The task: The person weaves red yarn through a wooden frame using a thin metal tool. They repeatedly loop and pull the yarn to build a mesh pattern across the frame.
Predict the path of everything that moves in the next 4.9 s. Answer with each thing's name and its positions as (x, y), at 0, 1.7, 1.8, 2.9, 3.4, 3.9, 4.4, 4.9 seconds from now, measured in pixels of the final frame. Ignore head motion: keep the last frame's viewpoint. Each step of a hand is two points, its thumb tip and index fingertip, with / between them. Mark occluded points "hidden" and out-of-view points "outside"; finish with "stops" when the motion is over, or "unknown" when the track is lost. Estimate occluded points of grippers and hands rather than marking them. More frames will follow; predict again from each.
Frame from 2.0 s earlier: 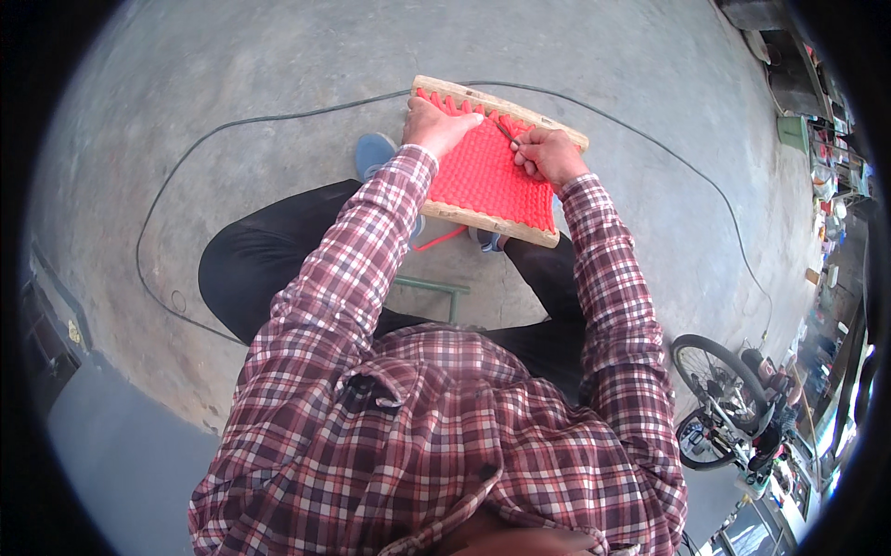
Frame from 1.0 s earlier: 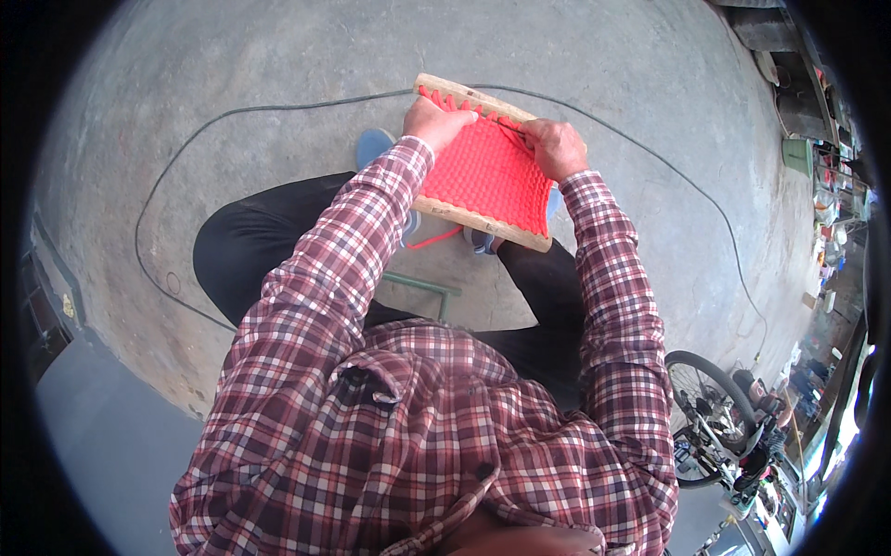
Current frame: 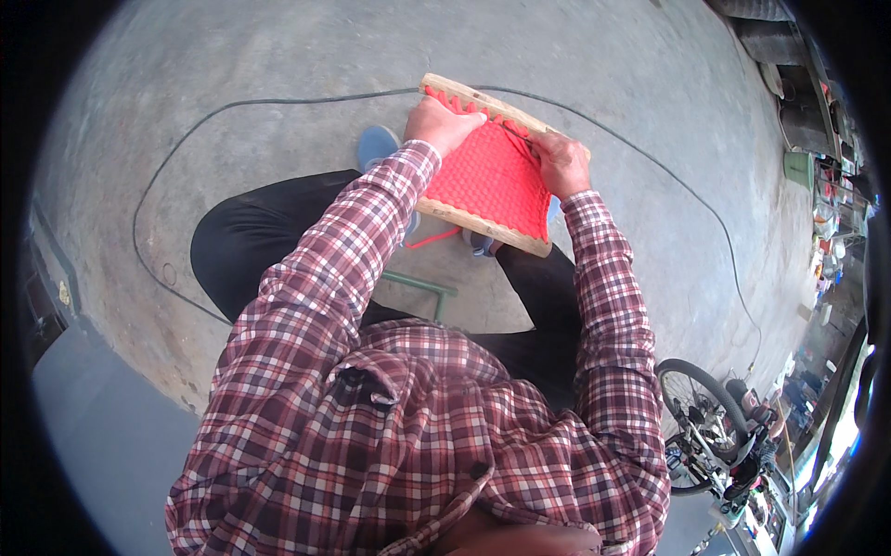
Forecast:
thin metal weaving needle: (518, 135) (510, 125) (511, 126) (524, 134) (516, 126) (512, 135) (502, 132) (493, 130)
red yarn strand: (523, 149) (524, 139) (524, 140) (537, 147) (540, 149) (521, 169) (505, 167) (501, 165)
left hand: (481, 120)/(438, 100) (480, 116)/(451, 94) (480, 115)/(452, 94) (490, 123)/(458, 94) (486, 122)/(462, 99) (479, 113)/(465, 100) (473, 119)/(459, 98) (476, 122)/(448, 94)
right hand: (539, 147)/(527, 140) (539, 136)/(528, 131) (540, 137)/(530, 132) (546, 139)/(541, 141) (540, 128)/(536, 128) (525, 150)/(519, 151) (513, 145)/(506, 148) (511, 149)/(512, 150)

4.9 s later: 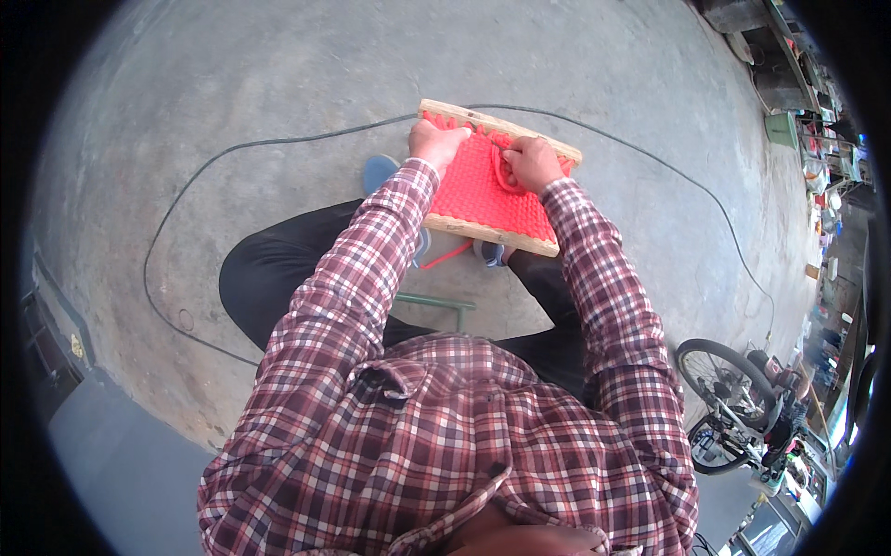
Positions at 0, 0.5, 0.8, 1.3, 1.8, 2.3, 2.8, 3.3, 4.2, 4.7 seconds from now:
thin metal weaving needle: (487, 139) (467, 123) (450, 114) (459, 109) (443, 119) (402, 84) (413, 91) (389, 81) (342, 64) (550, 108)
red yarn strand: (500, 172) (488, 168) (486, 160) (495, 154) (494, 159) (450, 119) (449, 137) (404, 125) (374, 92) (510, 179)
left hand: (469, 134)/(438, 110) (449, 137)/(431, 126) (437, 112)/(424, 104) (454, 98)/(448, 97) (454, 118)/(458, 113) (397, 69)/(405, 73) (419, 86)/(434, 96) (416, 83)/(405, 91) (356, 77)/(335, 77) (563, 122)/(551, 141)
right hand: (507, 155)/(509, 157) (495, 154)/(501, 154) (493, 150)/(500, 152) (506, 213)/(516, 195) (493, 220)/(504, 202) (491, 218)/(502, 200) (490, 215)/(501, 198) (486, 213)/(498, 197) (479, 204)/(489, 193) (581, 124)/(559, 114)

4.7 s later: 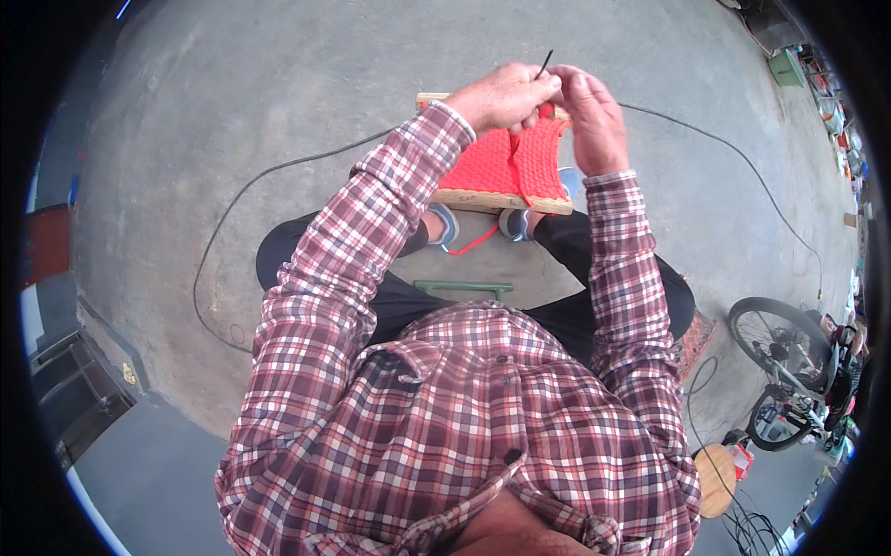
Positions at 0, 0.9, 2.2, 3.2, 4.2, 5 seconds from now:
wooden stool frame with red woven seat: (494, 156) (494, 156) (516, 147) stops
thin metal weaving needle: (542, 69) (497, 99) (494, 90) hidden (505, 104) (500, 100)
red yarn strand: (517, 150) (532, 182) (511, 114) hidden (540, 136) (545, 126)
left hand: (557, 81)/(552, 104) (521, 106)/(516, 123) (485, 104)/(469, 93) (485, 99)/(474, 95) (476, 104)/(473, 102) (473, 108)/(467, 102)
right hand: (579, 80)/(555, 75) (524, 121)/(519, 129) (521, 88)/(526, 89) (490, 93)/(496, 96) (524, 108)/(524, 111) (517, 99)/(521, 100)

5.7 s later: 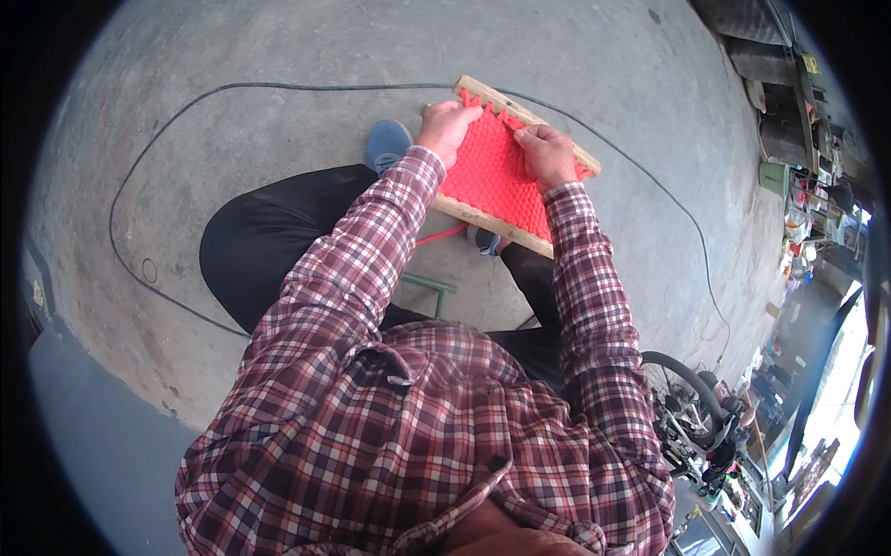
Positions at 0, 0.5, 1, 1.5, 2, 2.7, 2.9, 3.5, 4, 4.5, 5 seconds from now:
thin metal weaving needle: (507, 122) (507, 120) (504, 116) (494, 113) (496, 113) (492, 107) (492, 109) (474, 103) (439, 82) (436, 76) (421, 64)
red yarn strand: (526, 167) (527, 157) hidden hidden hidden (538, 98) (538, 100) hidden hidden (524, 100) (503, 110)
left hand: (479, 109)/(478, 111) (479, 109)/(474, 112) (479, 110)/(476, 110) (459, 99)/(468, 100) (466, 98)/(468, 100) (468, 102)/(468, 101) (468, 103)/(462, 104) (458, 96)/(461, 95) (417, 75)/(417, 79) (451, 81)/(454, 85) (420, 59)/(435, 67)
right hand: (518, 129)/(516, 136) (515, 125)/(516, 128) (514, 120)/(520, 121) (503, 120)/(503, 121) (507, 118)/(508, 122) (504, 113)/(509, 109) (502, 112)/(507, 114) (496, 116)/(504, 112) (507, 113)/(510, 108) (492, 158)/(515, 122) (474, 180)/(502, 150)

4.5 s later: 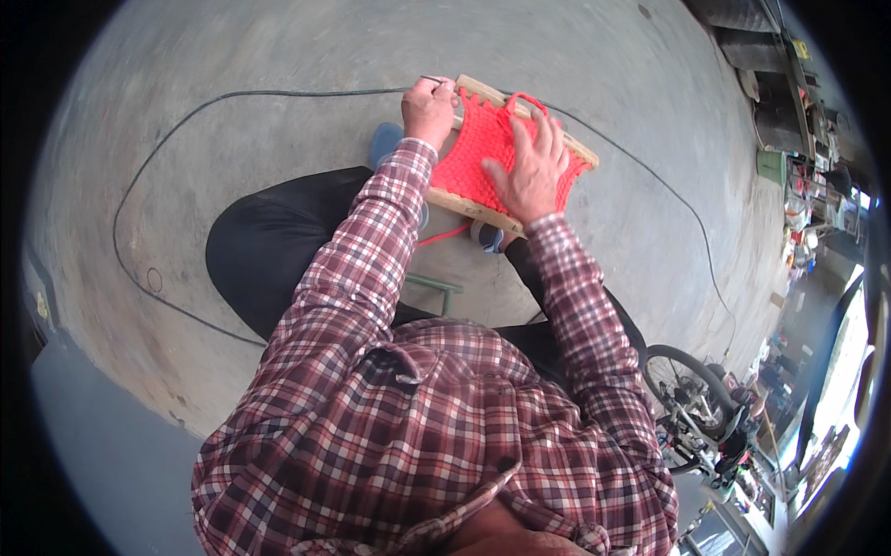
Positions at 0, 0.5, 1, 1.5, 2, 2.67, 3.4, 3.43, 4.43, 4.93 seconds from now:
wooden stool frame with red woven seat: (504, 158) (504, 164) (499, 167) (489, 164) (480, 161) (482, 161) (485, 171) (485, 172) (497, 166) (490, 169)
thin metal weaving needle: (436, 81) (420, 69) (421, 80) (421, 91) (413, 79) (392, 78) (366, 66) (366, 67) hidden hidden
red yarn strand: (523, 101) (503, 112) (365, 87) (424, 129) (417, 124) (410, 123) (384, 119) (384, 119) (433, 114) (428, 115)
left hand: (451, 85)/(453, 89) (419, 65)/(434, 72) (369, 39)/(350, 40) (439, 96)/(429, 107) (432, 88)/(417, 96) (416, 84)/(405, 91) (390, 84)/(382, 85) (389, 86)/(380, 88) (497, 121)/(500, 115) (496, 137)/(504, 127)
right hand: (494, 160)/(515, 124) (476, 183)/(503, 152) (473, 182)/(500, 153) (527, 170)/(550, 159) (547, 164)/(543, 156) (550, 159)/(549, 158) (561, 168)/(560, 172) (560, 168)/(559, 172) (535, 156)/(548, 142) (514, 162)/(535, 140)

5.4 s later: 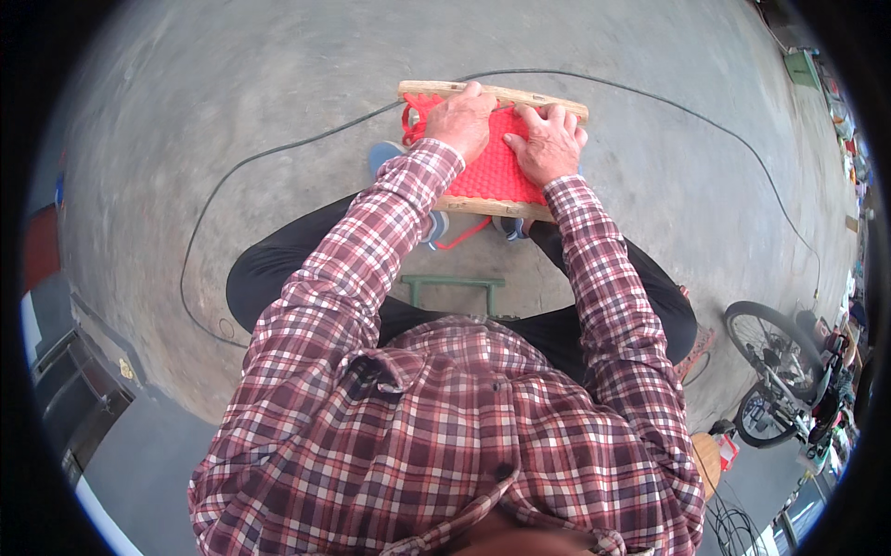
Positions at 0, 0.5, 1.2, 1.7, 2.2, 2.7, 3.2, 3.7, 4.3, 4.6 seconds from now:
wooden stool frame with red woven seat: (487, 152) (492, 148) (508, 147) (516, 151) (518, 155) (497, 156) (493, 156) (493, 156) (502, 146) (505, 145)
thin metal weaving needle: hidden (438, 62) (451, 54) (460, 53) (458, 57) (441, 57) (435, 57) (434, 56) (392, 92) (397, 110)
red yarn strand: (409, 121) (370, 103) (433, 112) (431, 114) (428, 115) (426, 117) (421, 115) (421, 116) (413, 149) (415, 156)
left hand: (482, 109)/(482, 107) (443, 64)/(427, 73) (454, 60)/(442, 71) (462, 59)/(451, 72) (460, 65)/(448, 74) (445, 64)/(433, 73) (437, 65)/(426, 72) (439, 64)/(427, 73) (420, 102)/(420, 102) (421, 119)/(423, 124)
right hand: (508, 139)/(519, 111) (467, 133)/(478, 103) (464, 132)/(483, 97) (455, 129)/(480, 107) (442, 132)/(456, 105) (489, 132)/(508, 107) (499, 142)/(518, 118) (527, 144)/(544, 117) (576, 118)/(569, 122) (575, 118)/(574, 117)

